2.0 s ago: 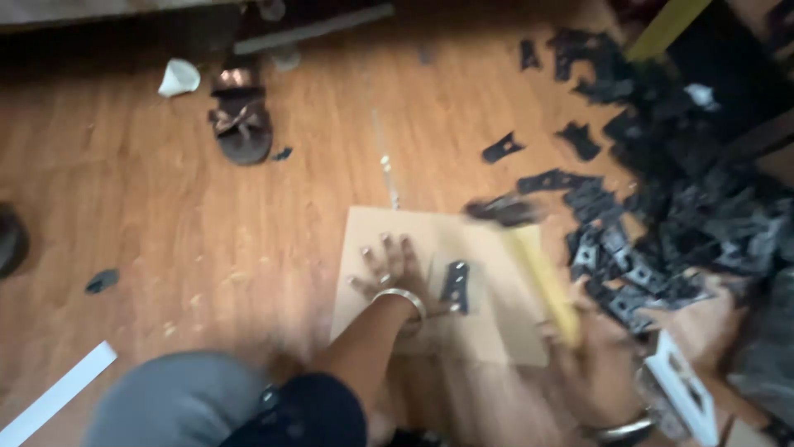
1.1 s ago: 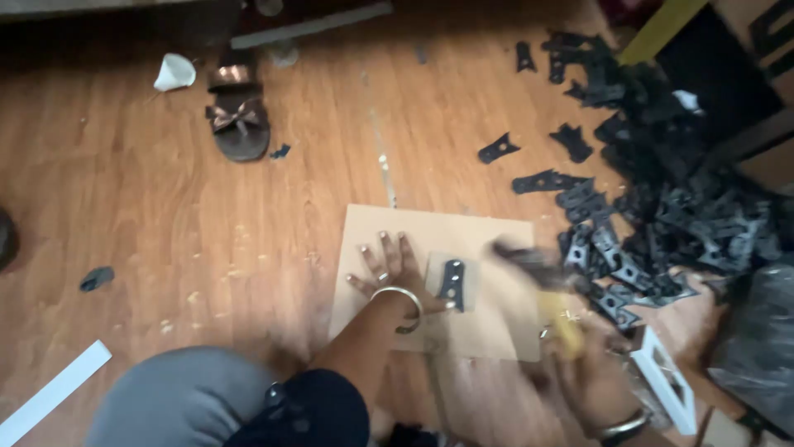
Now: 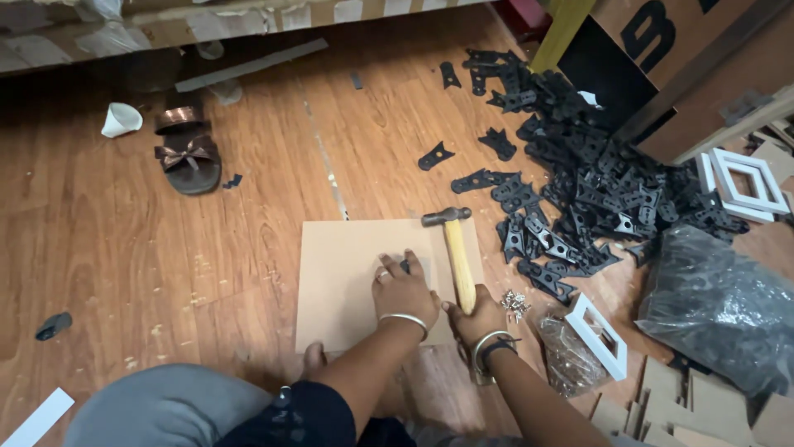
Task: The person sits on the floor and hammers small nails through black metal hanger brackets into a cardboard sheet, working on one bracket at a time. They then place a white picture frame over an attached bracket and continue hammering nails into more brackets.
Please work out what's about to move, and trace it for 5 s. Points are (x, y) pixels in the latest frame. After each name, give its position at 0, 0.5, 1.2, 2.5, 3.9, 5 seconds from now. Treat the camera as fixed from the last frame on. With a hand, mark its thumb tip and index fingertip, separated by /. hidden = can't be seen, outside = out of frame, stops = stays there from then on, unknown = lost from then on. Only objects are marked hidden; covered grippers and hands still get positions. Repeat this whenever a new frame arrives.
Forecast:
wooden-handled hammer: (460, 267) (458, 255) (452, 210) (409, 198) (437, 288) (437, 288)
small backing board with attached black bracket: (409, 267) (416, 259) (402, 256) (401, 240) (380, 242) (410, 310)
white picture frame: (597, 335) (597, 335) (597, 335) (597, 335) (614, 236) (375, 310)
left hand: (435, 295)/(404, 251) (438, 298)/(421, 245) (415, 274)/(380, 231) (419, 272)/(364, 228) (344, 248)/(403, 233) (357, 303)/(339, 292)
right hand: (445, 306)/(466, 304) (445, 302)/(467, 301) (480, 266)/(504, 260) (466, 271)/(476, 273) (619, 264)/(622, 262) (411, 312)/(425, 297)

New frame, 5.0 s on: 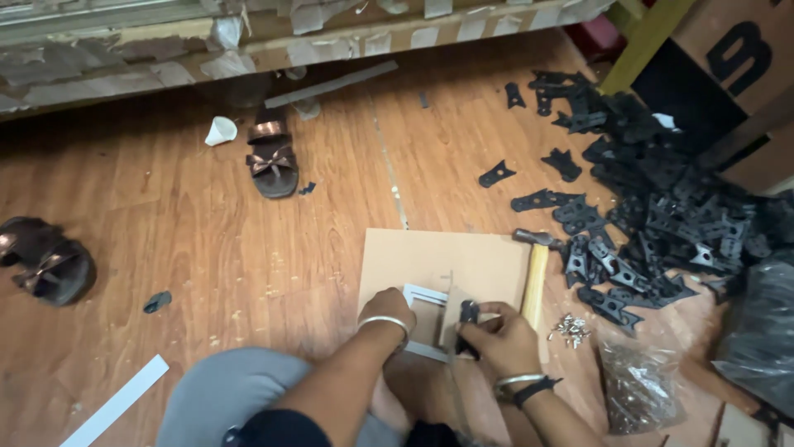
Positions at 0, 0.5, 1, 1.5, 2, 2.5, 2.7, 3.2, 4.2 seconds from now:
small backing board with attached black bracket: (462, 324) (486, 300) (482, 299) (486, 296) (482, 294) (481, 307) (482, 308) (456, 308) (455, 332)
white picture frame: (426, 322) (474, 296) (476, 293) (484, 293) (479, 290) (482, 299) (485, 296) (459, 297) (463, 325)
left hand: (410, 313)/(392, 301) (458, 296)/(460, 284) (463, 295)/(464, 280) (459, 289)/(462, 272) (466, 297)/(460, 264) (467, 285)/(463, 275) (470, 284)/(466, 277) (444, 298)/(431, 286) (428, 334)/(426, 280)
right hand: (463, 326)/(477, 314) (478, 310)/(499, 286) (479, 304)/(494, 283) (519, 301)/(513, 294) (506, 301)/(506, 301) (511, 291)/(514, 281) (510, 289)/(519, 281) (492, 317)/(496, 310) (504, 336)/(510, 334)

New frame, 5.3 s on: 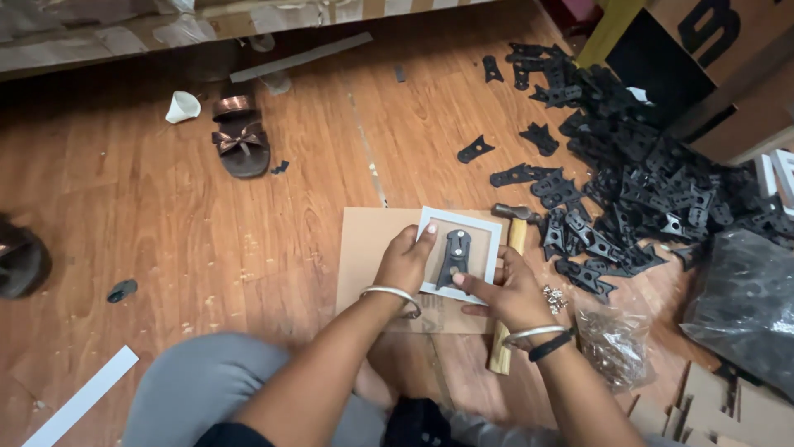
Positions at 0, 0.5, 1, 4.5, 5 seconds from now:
small backing board with attached black bracket: (457, 257) (456, 255) (463, 263) hidden (99, 244)
left hand: (432, 227)/(433, 240) (427, 221)/(439, 239) (440, 230)/(444, 253) unknown
right hand: (468, 272)/(477, 251) (461, 272)/(476, 248) (441, 276)/(474, 257) outside unknown

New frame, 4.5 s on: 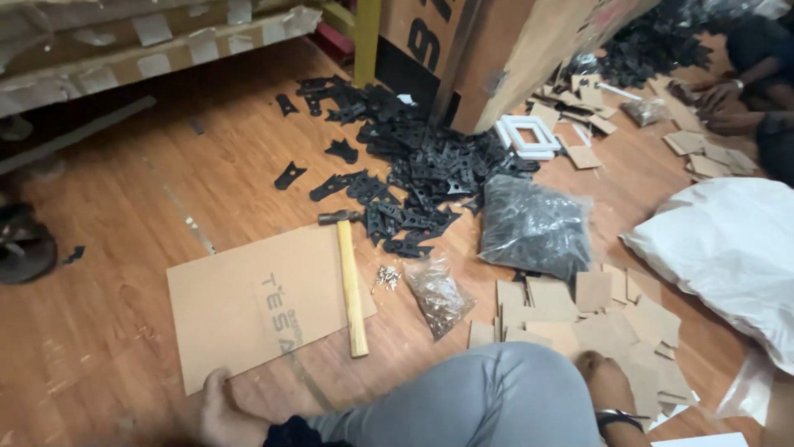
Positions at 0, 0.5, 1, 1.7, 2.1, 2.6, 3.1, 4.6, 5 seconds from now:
small brown backing board: hidden hidden hidden (229, 280) (235, 273) (221, 302) (221, 302) (249, 299) (242, 295)
black hanger bracket: (407, 248) (407, 248) (407, 248) (407, 248) (407, 248) (392, 246) (276, 317) (279, 301) (283, 307)

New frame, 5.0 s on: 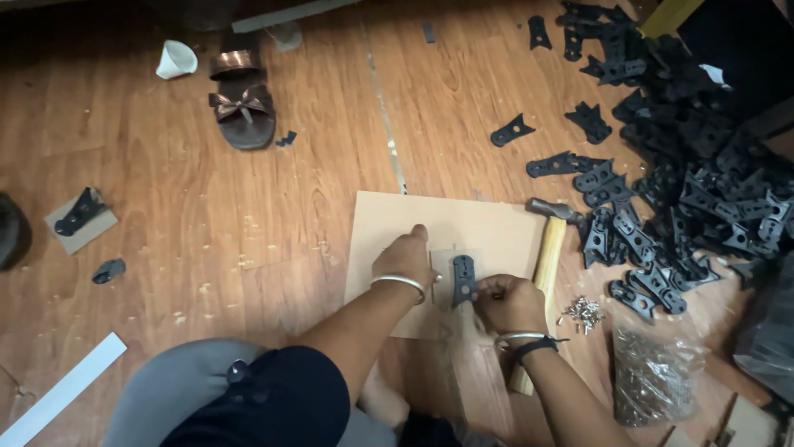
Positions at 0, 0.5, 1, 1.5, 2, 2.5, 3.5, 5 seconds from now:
left hand: (437, 277)/(419, 244) (434, 274)/(422, 246) (436, 273)/(432, 248) (457, 270)/(433, 248) (456, 269)/(434, 247) (456, 270)/(434, 248) (459, 274)/(434, 248) (457, 277)/(433, 251)

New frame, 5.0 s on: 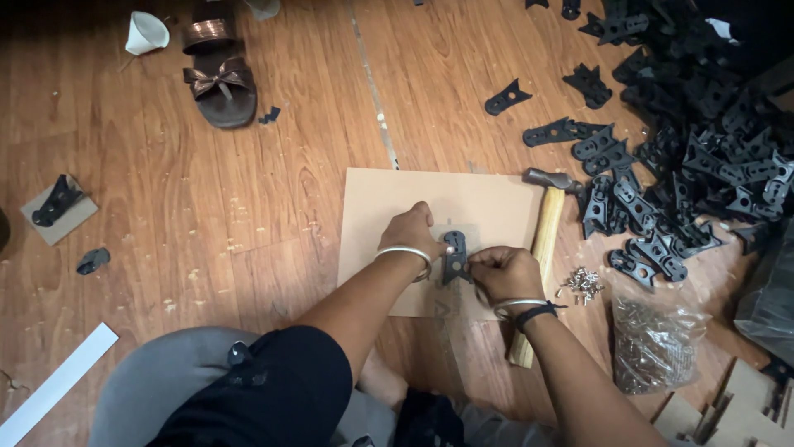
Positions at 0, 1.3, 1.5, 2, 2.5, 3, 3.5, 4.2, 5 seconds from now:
right hand: (472, 268)/(470, 267) (573, 275)/(577, 274) (575, 279)/(578, 276) (573, 277)/(586, 277) (564, 285)/(591, 284) (563, 281)/(593, 284) (565, 281)/(593, 285) (583, 265)/(584, 261) (474, 255)/(482, 251)

